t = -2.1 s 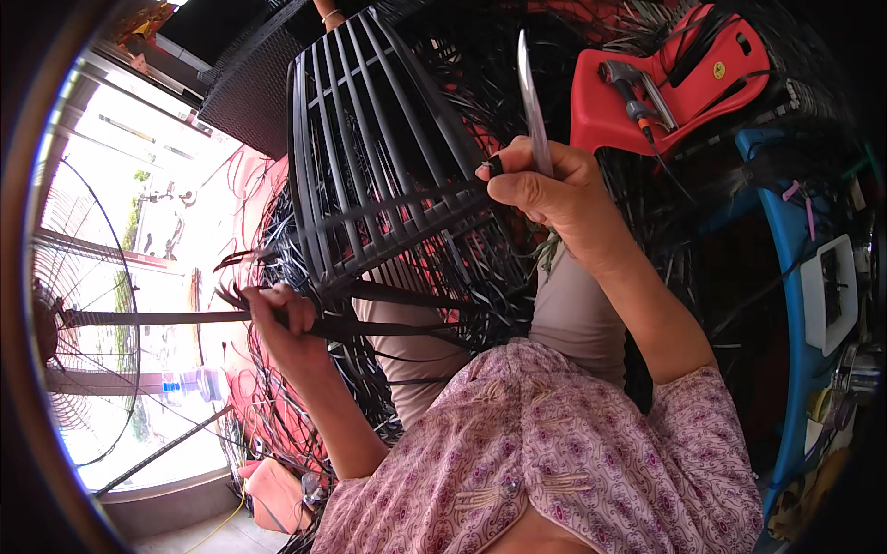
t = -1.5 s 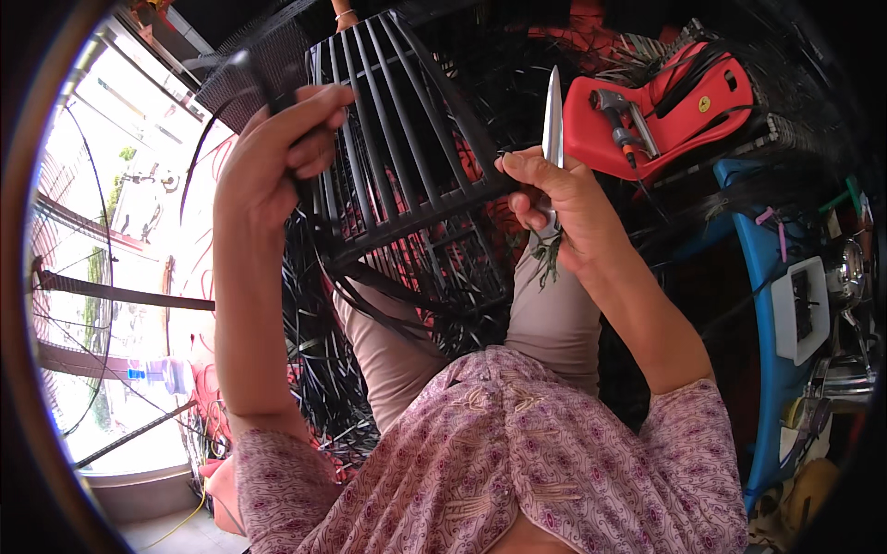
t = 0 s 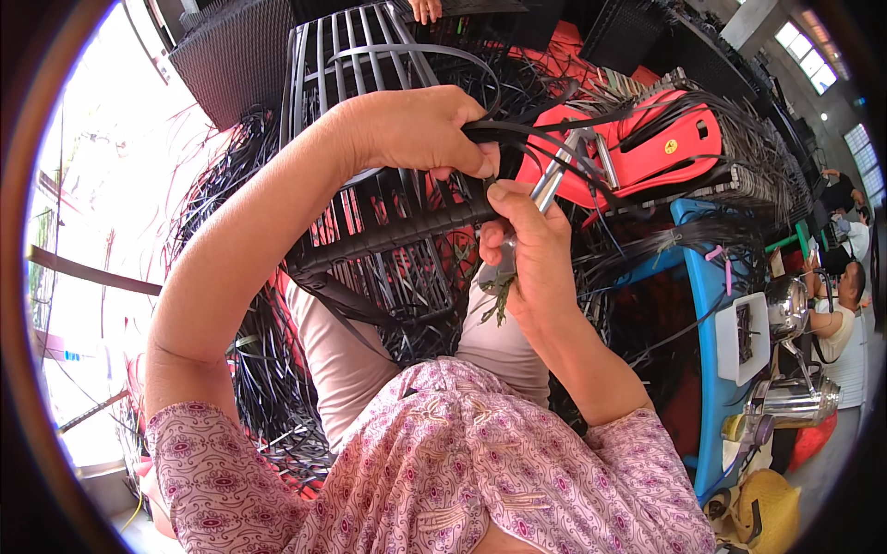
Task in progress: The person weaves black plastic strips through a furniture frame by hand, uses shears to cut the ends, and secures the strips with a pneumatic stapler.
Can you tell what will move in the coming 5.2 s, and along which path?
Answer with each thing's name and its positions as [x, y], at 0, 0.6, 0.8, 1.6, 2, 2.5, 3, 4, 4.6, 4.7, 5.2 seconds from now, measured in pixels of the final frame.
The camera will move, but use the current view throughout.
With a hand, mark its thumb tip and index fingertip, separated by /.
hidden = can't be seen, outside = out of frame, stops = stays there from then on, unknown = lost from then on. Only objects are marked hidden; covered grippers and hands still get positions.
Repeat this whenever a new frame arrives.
black slatted furniture frame: [381, 159] [377, 163] [373, 168] [340, 135] [329, 130] [291, 162] [273, 173] [273, 153] [280, 144] [284, 142] [285, 132]
metal shears: [541, 198] [542, 202] [539, 204] [510, 217] [486, 226] [475, 224] [471, 229] [448, 230] [425, 230] stops
small bunch of black plastic strips: [485, 130] [472, 123] [464, 125] [421, 161] [396, 186] [352, 164] [333, 168] [324, 188] [355, 244] [357, 251] [324, 205]
left hand: [493, 173]/[477, 168] [488, 163]/[480, 161] [484, 169]/[469, 163] [436, 193]/[422, 183] [409, 210]/[393, 199] [389, 196]/[379, 198] [364, 206]/[357, 201] [343, 217]/[338, 190] [331, 257]/[365, 215] [330, 265]/[365, 219] [312, 215]/[328, 175]
right hand: [502, 189]/[496, 189] [500, 189]/[495, 194] [495, 193]/[490, 197] [455, 211]/[457, 210] [429, 220]/[435, 222] [400, 221]/[407, 217] [375, 227]/[389, 219] [373, 232]/[379, 221] [369, 236]/[370, 223] [368, 240]/[370, 224] [362, 241]/[366, 228]

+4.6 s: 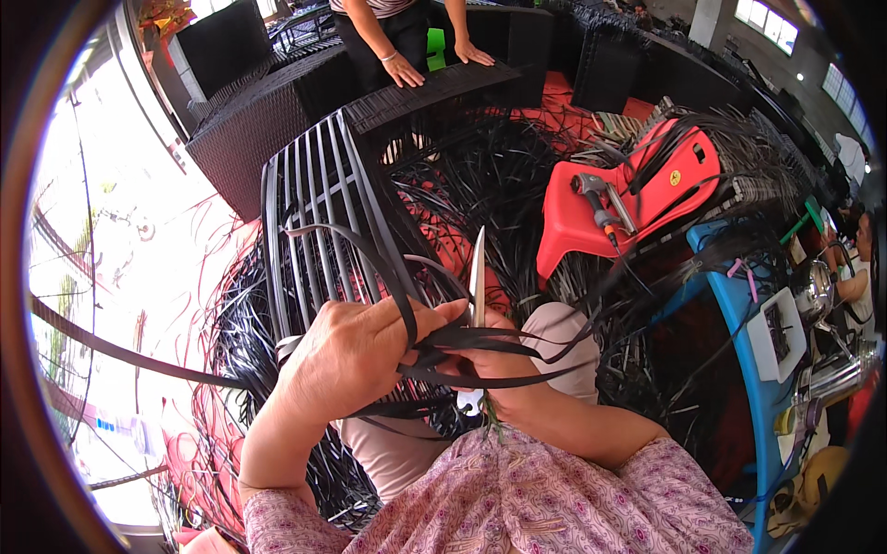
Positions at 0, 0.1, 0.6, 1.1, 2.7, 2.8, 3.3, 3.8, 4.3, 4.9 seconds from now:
black slatted furniture frame: [346, 256] [350, 255] [351, 246] [370, 249] [433, 288] [441, 288] [431, 285] [406, 281] [390, 285] [428, 286]
metal shears: [477, 313] [476, 316] [477, 310] [473, 319] [587, 233] [587, 223] stops
small bunch of black plastic strips: [432, 341] [435, 345] [403, 311] [403, 309] [383, 372] [408, 376] [405, 388] [371, 387] [360, 397] [335, 331]
left hand: [410, 353]/[439, 316] [411, 360]/[440, 319] [391, 319]/[404, 286] [422, 330]/[418, 319] [338, 327]/[334, 314] [367, 298]/[360, 286] [370, 263]/[359, 259] [329, 259]/[312, 260] [299, 253]/[282, 258] [334, 313]/[315, 296]
right hand: [440, 330]/[436, 318] [440, 334]/[436, 319] [435, 336]/[434, 323] [430, 345]/[425, 328] [572, 255]/[576, 248] [589, 329]/[591, 326] [672, 364]/[673, 364] [662, 357]/[662, 350] [667, 364]/[668, 361] [695, 389]/[697, 393]

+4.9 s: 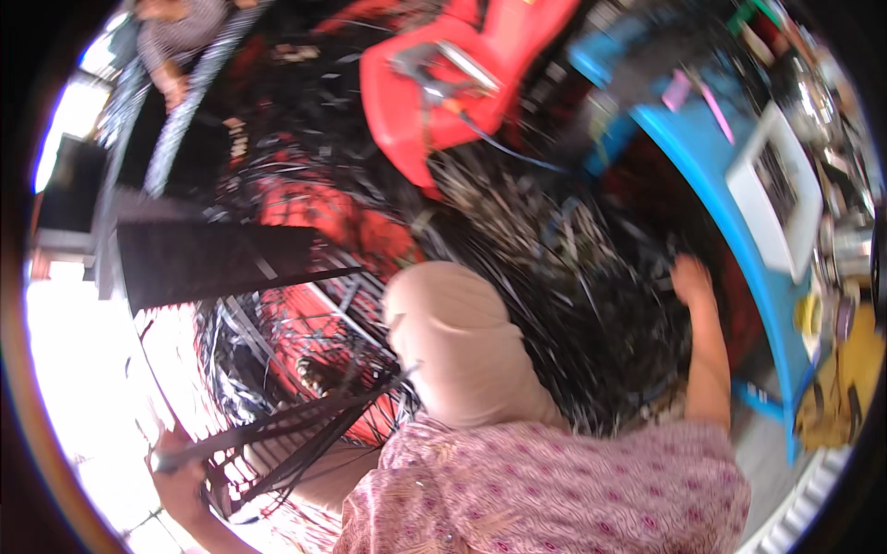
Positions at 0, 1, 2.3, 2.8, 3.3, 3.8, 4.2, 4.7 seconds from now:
black slatted furniture frame: [256, 339] [142, 379] [149, 351] [149, 350] [148, 356] [148, 380] [141, 406] [211, 378]
small bunch of black plastic strips: [208, 450] [210, 479] [220, 472] [220, 468] [213, 480] [213, 478] [201, 461] [199, 446]
long bundle of black plastic strips: [663, 270] [150, 93] [195, 124] [188, 107] [137, 118] [137, 118] [137, 118] hidden
left hand: [192, 449]/[184, 431] [226, 486]/[211, 471] [226, 496]/[213, 478] [226, 496]/[212, 477] [224, 490]/[210, 475] [227, 482]/[212, 463] [220, 476]/[210, 469] [209, 465]/[198, 452]
right hand: [670, 266]/[676, 267] [182, 40]/[187, 44] [201, 83]/[199, 91] [201, 71]/[200, 84] [239, 137]/[247, 148] [522, 177]/[518, 197] [658, 292]/[646, 302] [611, 273]/[602, 280]

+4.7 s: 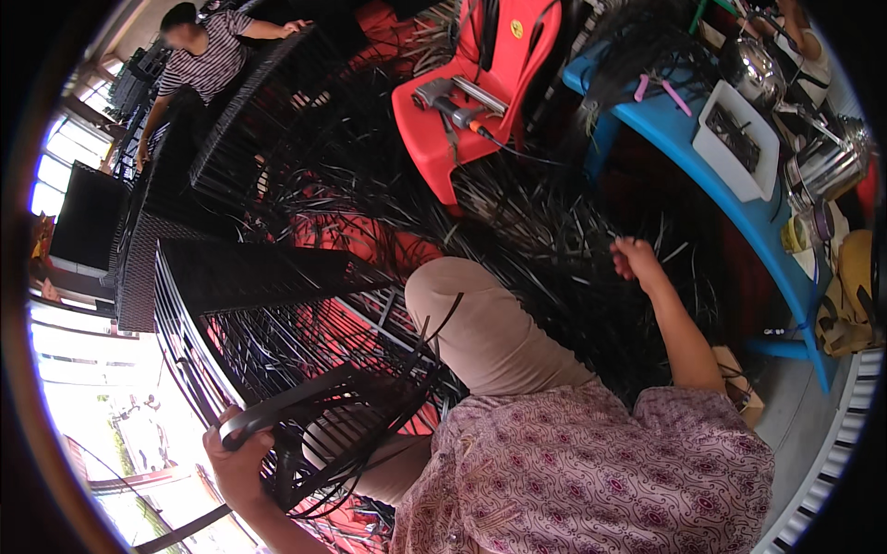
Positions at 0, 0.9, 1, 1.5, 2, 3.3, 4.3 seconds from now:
black slatted furniture frame: [277, 346] [262, 352] [256, 351] [230, 367] [219, 359] [269, 371] [246, 361]
small bunch of black plastic strips: [256, 420] [259, 420] [256, 423] [257, 407] [274, 378] [392, 392] [277, 312]
left hand: [266, 439]/[254, 427] [280, 437]/[262, 427] [278, 434]/[264, 433] [284, 415]/[273, 418] [295, 391]/[290, 383] [425, 415]/[407, 391] [280, 325]/[293, 315]
right hand: [618, 241]/[612, 250] [712, 226]/[705, 224] [708, 233]/[703, 233] [490, 153]/[476, 141] [177, 263]/[207, 266] [225, 253]/[243, 266] [246, 196]/[264, 204]

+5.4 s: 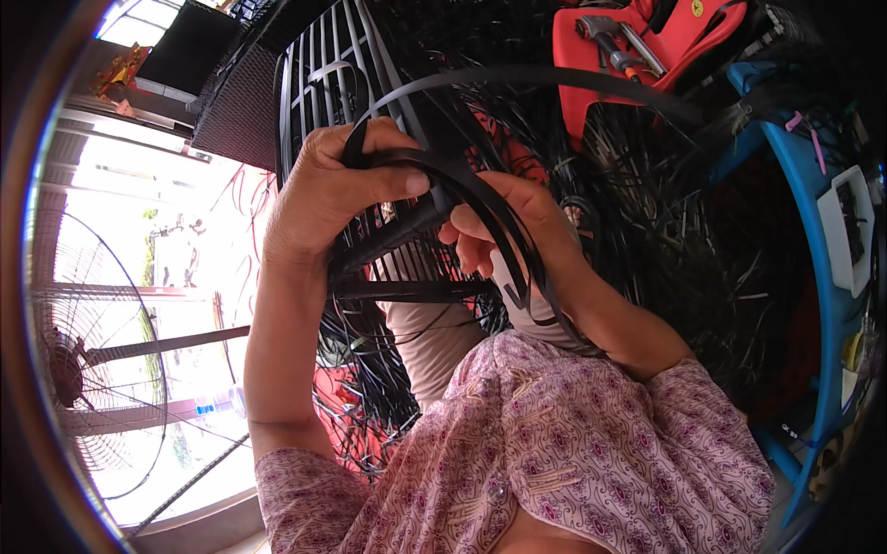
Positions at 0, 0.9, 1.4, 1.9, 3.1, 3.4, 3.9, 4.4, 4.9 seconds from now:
black slatted furniture frame: [381, 132] [361, 131] [374, 125] [354, 138] [335, 158] [336, 160] [346, 160] [346, 150] [348, 148]
small bunch of black plastic strips: [395, 158] [368, 199] [361, 211] [390, 185] [386, 162] [388, 161] [396, 160] [398, 160] [407, 149]
left hand: [422, 187]/[421, 168] [392, 220]/[394, 193] [370, 209]/[380, 190] [400, 197]/[403, 177] [414, 189]/[407, 154] [415, 189]/[409, 161] [415, 192]/[412, 166] [421, 186]/[413, 162] [430, 180]/[432, 149]
right hand: [465, 201]/[450, 207] [446, 213]/[430, 205] [426, 229]/[414, 214] [448, 219]/[434, 215] [439, 179]/[434, 160] [467, 173]/[446, 168] [489, 229]/[475, 194] [449, 216]/[462, 194] [454, 202]/[458, 180]

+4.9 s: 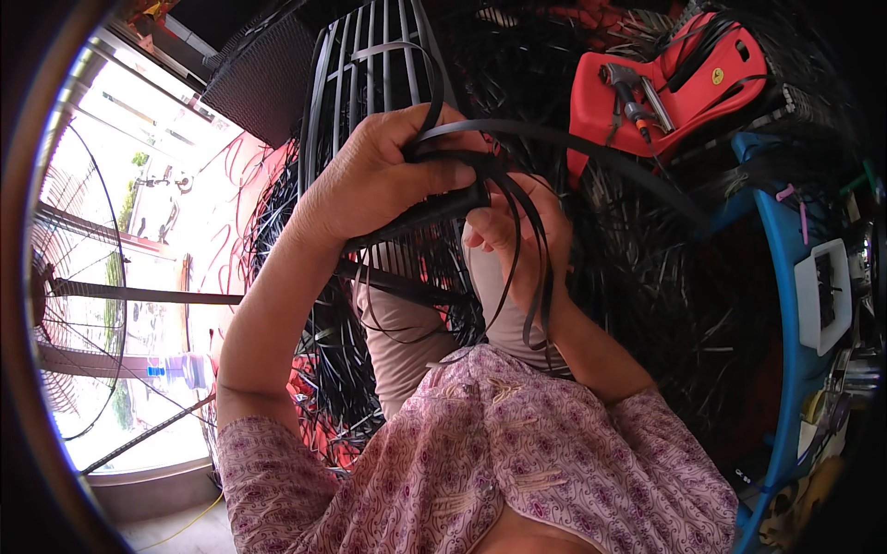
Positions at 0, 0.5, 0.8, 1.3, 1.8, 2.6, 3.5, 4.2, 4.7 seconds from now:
black slatted furniture frame: [388, 132] [388, 125] [383, 120] [378, 126] [399, 103] [410, 84] [386, 147] [375, 147] [378, 147]
gray pneumatic stapler: [632, 97] [632, 97] [632, 97] [632, 97] [632, 97] [633, 96] [705, 142] [641, 159] [572, 151]
small bunch of black plastic strips: [446, 147] [453, 145] [449, 135] [434, 129] [402, 161] [418, 186] [452, 126] [459, 126] [466, 122]
left hand: [461, 181]/[469, 153] [457, 178]/[465, 157] [443, 174]/[456, 153] [454, 170]/[461, 142] [423, 194]/[402, 167] [431, 195]/[418, 179] [461, 174]/[458, 150] [466, 167]/[448, 148] [470, 161]/[456, 147]
right hand: [477, 207]/[481, 188] [477, 197]/[494, 167] [466, 199]/[488, 161] [459, 210]/[486, 168] [458, 237]/[451, 194] [622, 106]/[636, 95] [741, 177]/[732, 176] [648, 332]/[662, 256] [565, 235]/[598, 181]

